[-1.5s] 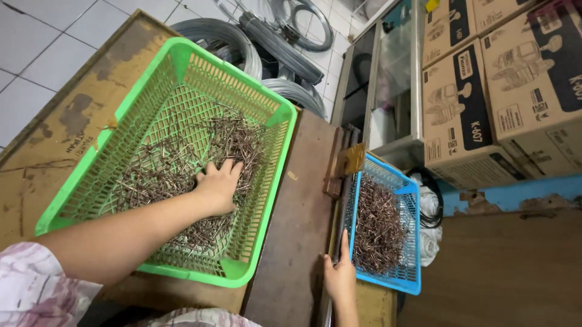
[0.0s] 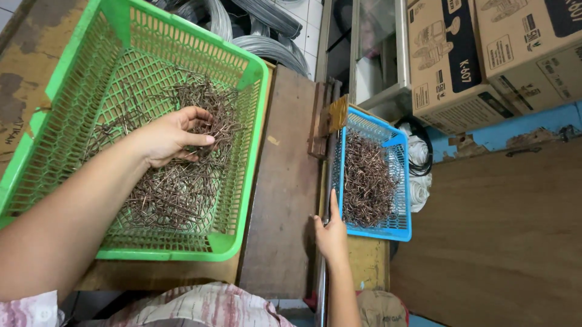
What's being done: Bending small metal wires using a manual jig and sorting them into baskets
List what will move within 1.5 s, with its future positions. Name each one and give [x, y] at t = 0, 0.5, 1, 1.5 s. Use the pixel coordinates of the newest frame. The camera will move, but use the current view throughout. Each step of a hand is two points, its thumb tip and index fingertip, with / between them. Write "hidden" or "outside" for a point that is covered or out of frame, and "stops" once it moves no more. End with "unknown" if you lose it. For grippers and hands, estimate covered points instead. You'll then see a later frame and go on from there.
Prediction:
left hand: [211, 143]/[213, 119] [205, 135]/[213, 121] [211, 134]/[215, 111] [203, 151]/[216, 99]

